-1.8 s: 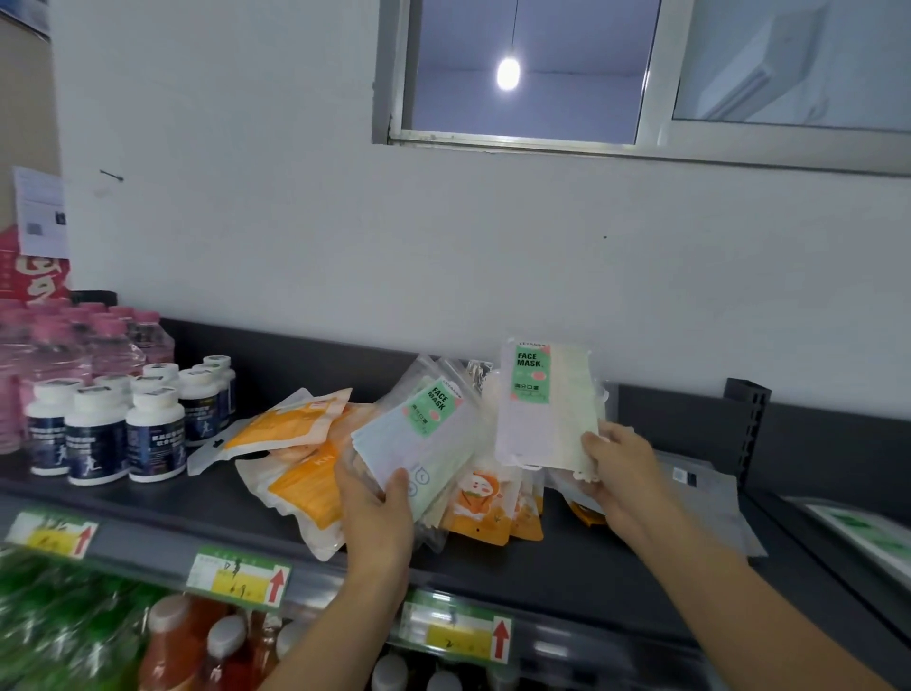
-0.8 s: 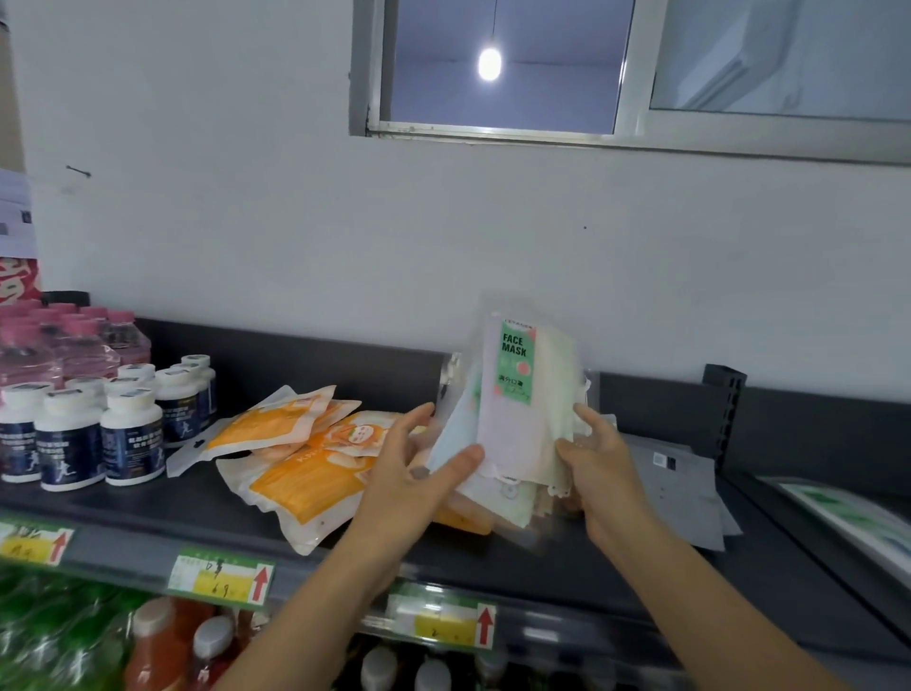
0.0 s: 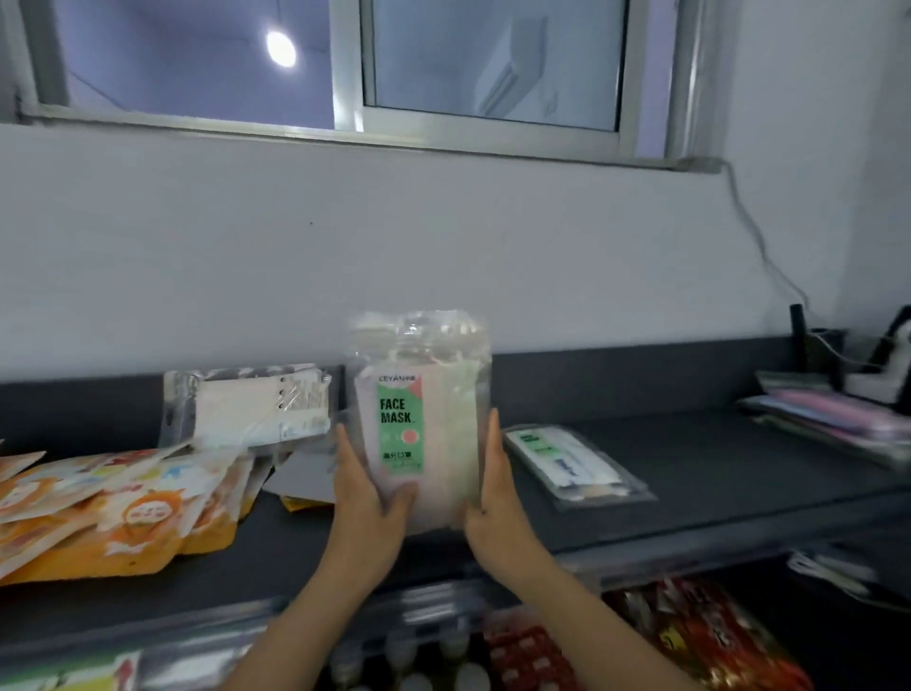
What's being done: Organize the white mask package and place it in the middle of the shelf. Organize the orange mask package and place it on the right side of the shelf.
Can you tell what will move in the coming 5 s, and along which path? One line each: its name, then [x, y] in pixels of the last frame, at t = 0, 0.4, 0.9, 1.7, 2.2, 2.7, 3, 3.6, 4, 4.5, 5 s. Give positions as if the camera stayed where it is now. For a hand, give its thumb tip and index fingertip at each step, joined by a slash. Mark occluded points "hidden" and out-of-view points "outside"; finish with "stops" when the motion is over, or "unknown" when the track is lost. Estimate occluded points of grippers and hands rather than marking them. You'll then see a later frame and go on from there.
stack of white mask packages: [423, 427] [515, 410] [591, 425] [556, 462] [559, 452] stops
white mask package with green label: [423, 423] [515, 406] [591, 419] [553, 447] [559, 440] stops
pastel white mask package with green label: [249, 409] [249, 409] [249, 409] [249, 409] [249, 409] [249, 409] [249, 409] [245, 391] [318, 469] [321, 478] [324, 477]
orange mask package: [71, 482] [71, 482] [71, 482] [71, 482] [71, 482] [71, 482] [71, 482] [71, 482] [120, 474] [182, 485] [212, 489]
left hand: [411, 487]/[341, 412] [536, 439]/[459, 376] [618, 439]/[592, 420] [559, 441]/[531, 438] [405, 469]/[392, 432] [156, 507]/[128, 441] [166, 504]/[151, 463] [169, 499]/[160, 462] [134, 483]/[147, 450] [148, 559]/[177, 525] [177, 516]/[126, 444]
right hand: [460, 498]/[491, 405] [582, 463]/[615, 383] [671, 443]/[659, 412] [611, 445]/[613, 421] [509, 462]/[504, 416] [299, 458]/[333, 413] [281, 441]/[335, 408] [278, 395]/[278, 380] [382, 531]/[327, 488] [297, 525]/[343, 484] [330, 525]/[398, 440]

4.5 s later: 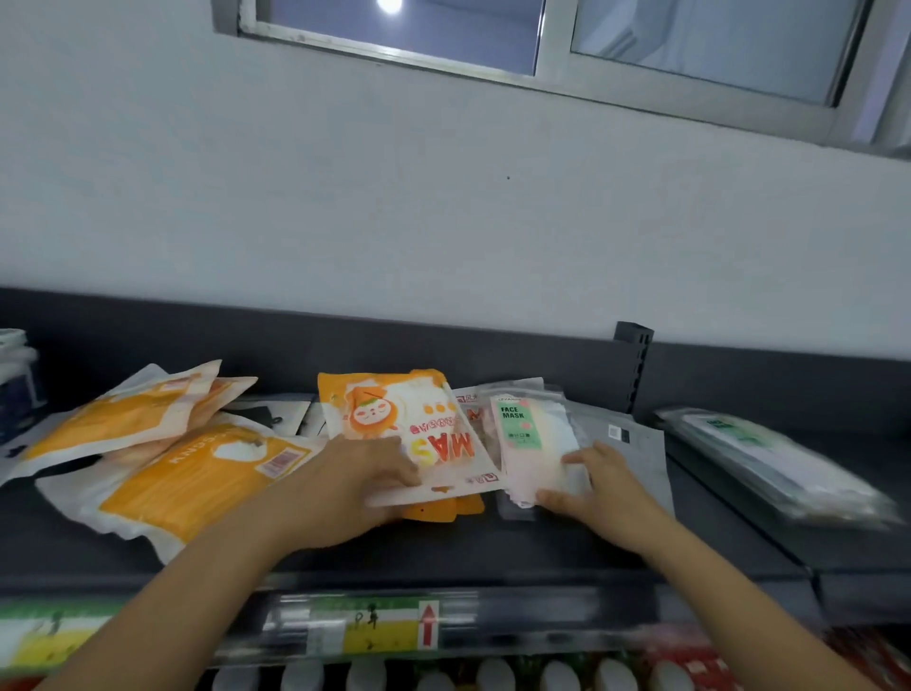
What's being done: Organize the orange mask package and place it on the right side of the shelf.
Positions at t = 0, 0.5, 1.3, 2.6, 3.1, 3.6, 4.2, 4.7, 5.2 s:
pastel white mask package with green label: [538, 449] [529, 447] [736, 412] [787, 441] [764, 447] stops
orange mask package: [408, 435] [414, 441] [555, 392] [706, 333] [837, 357] outside outside outside outside
left hand: [414, 507]/[431, 476] [413, 466]/[353, 385] [550, 390]/[523, 348] [711, 340]/[687, 301] [831, 354]/[827, 310] outside outside outside outside
right hand: [530, 494]/[553, 458] [549, 499]/[606, 421] [773, 468]/[823, 407] [867, 454]/[846, 432] outside outside outside outside outside

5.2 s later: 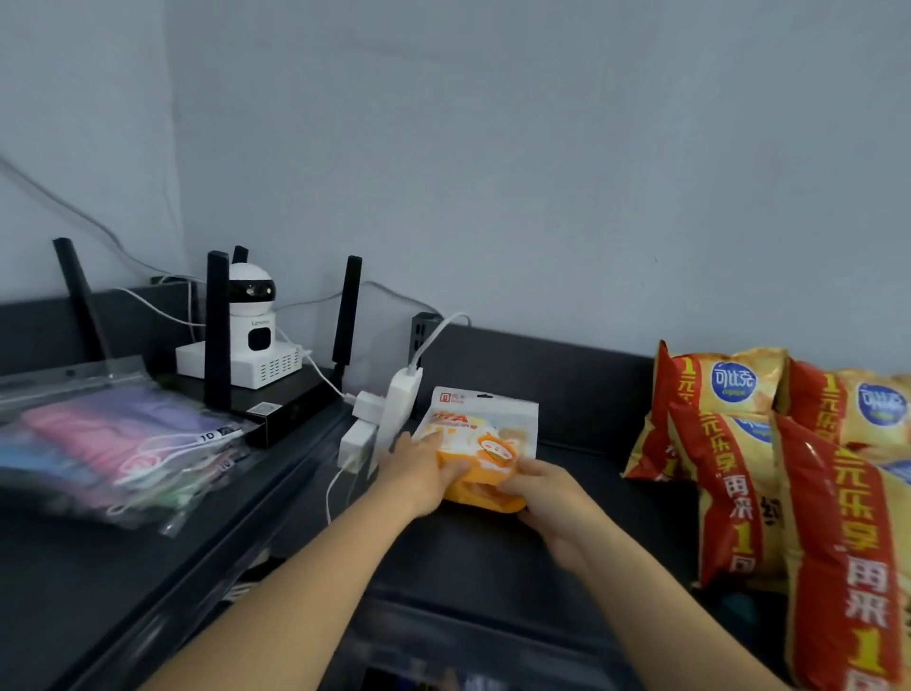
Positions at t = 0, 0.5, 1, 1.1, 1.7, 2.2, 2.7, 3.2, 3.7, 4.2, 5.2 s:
left hand: [469, 456]/[440, 422] [411, 447]/[385, 405] [128, 570]/[101, 475] outside unknown
right hand: [487, 487]/[485, 464] [439, 455]/[459, 390] [235, 548]/[242, 440] [164, 605]/[178, 480] unknown

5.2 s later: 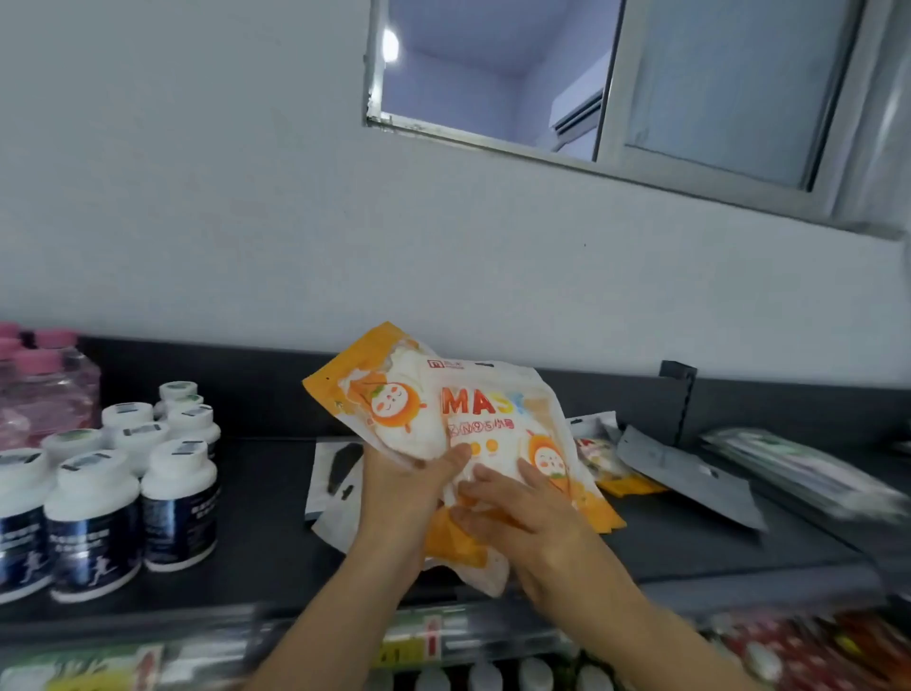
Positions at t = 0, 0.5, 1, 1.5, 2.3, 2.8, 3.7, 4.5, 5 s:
orange mask package: [384, 399] [765, 467] outside outside outside outside outside outside outside
orange mask package: [491, 456] [908, 596] outside outside outside outside outside outside outside
left hand: [471, 448]/[438, 402] [829, 538]/[732, 440] outside outside outside outside outside outside outside
right hand: [487, 521]/[452, 507] outside outside outside outside outside outside outside outside

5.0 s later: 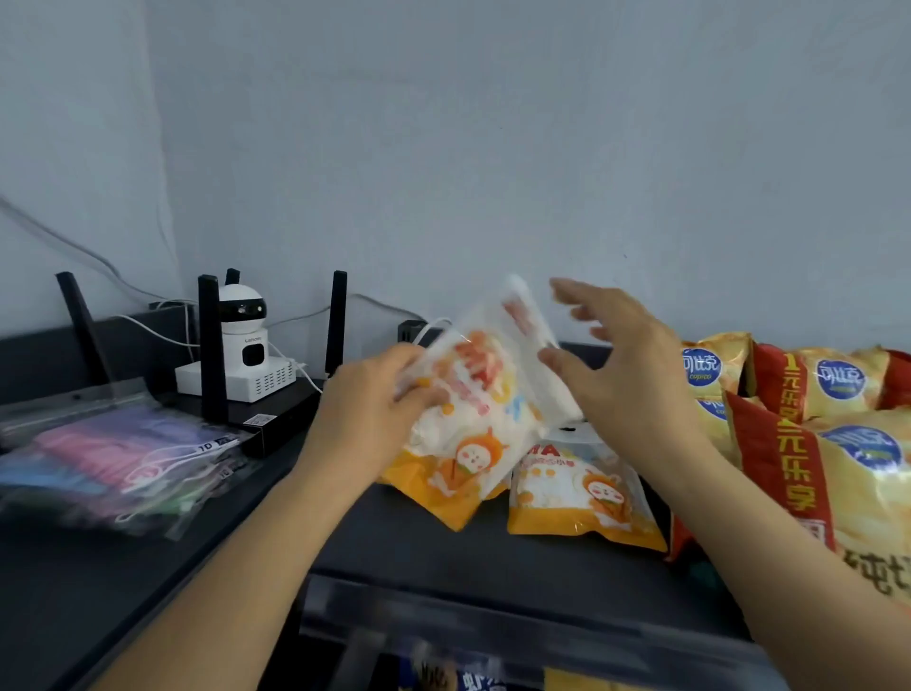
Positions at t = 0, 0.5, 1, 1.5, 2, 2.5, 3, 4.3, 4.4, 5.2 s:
orange mask package: [473, 406] [466, 416] [440, 443] [440, 439] [450, 464] stops
left hand: [449, 381]/[444, 361] [431, 384]/[407, 379] [396, 438]/[389, 432] [415, 430]/[414, 434] [299, 441]/[278, 401] unknown
right hand: [543, 344]/[551, 272] [480, 447]/[510, 387] [461, 466]/[492, 434] [465, 438]/[498, 426] [365, 418]/[379, 364] outside unknown

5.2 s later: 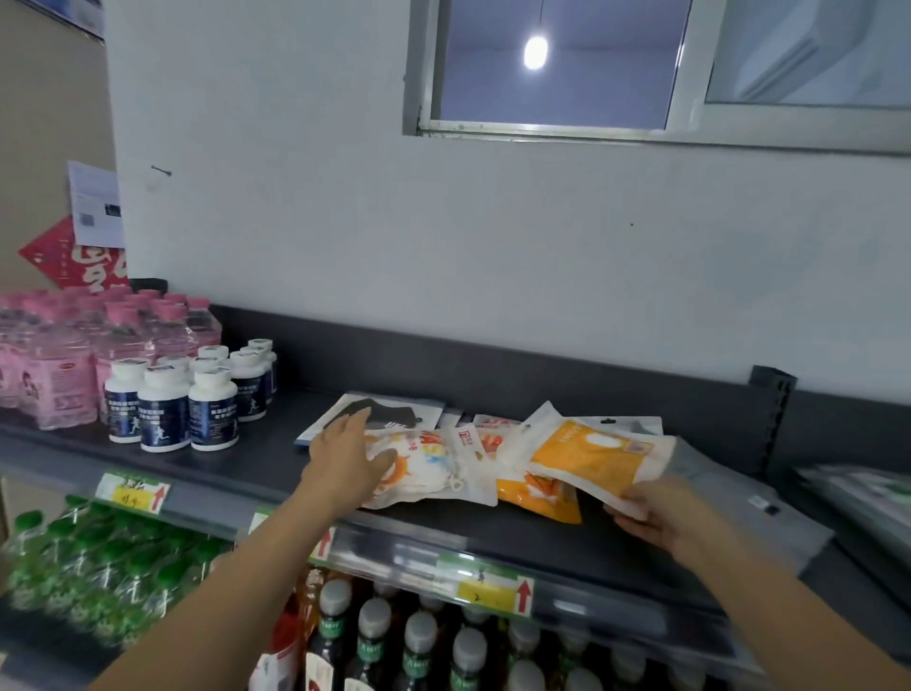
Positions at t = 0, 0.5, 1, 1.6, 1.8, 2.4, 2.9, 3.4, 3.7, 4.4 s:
orange mask package: [591, 457] [578, 397] [491, 509] [525, 495] [527, 504] [559, 512] [633, 513] outside hidden hidden
orange mask package: [420, 467] [437, 463] [379, 456] [379, 456] [379, 456] [433, 474] [497, 432] [906, 546] outside hidden
left hand: [393, 448]/[364, 404] [452, 426]/[438, 400] [453, 471]/[440, 451] [466, 474]/[471, 421] [473, 465]/[487, 429] [429, 482]/[377, 435] [472, 461]/[429, 368] [838, 572]/[750, 428] outside unknown
right hand: [623, 498]/[626, 482] [657, 390]/[634, 394] [590, 539]/[530, 526] [537, 475]/[548, 456] [534, 466]/[539, 456] [584, 471]/[585, 480] [653, 471]/[655, 472] outside outside unknown

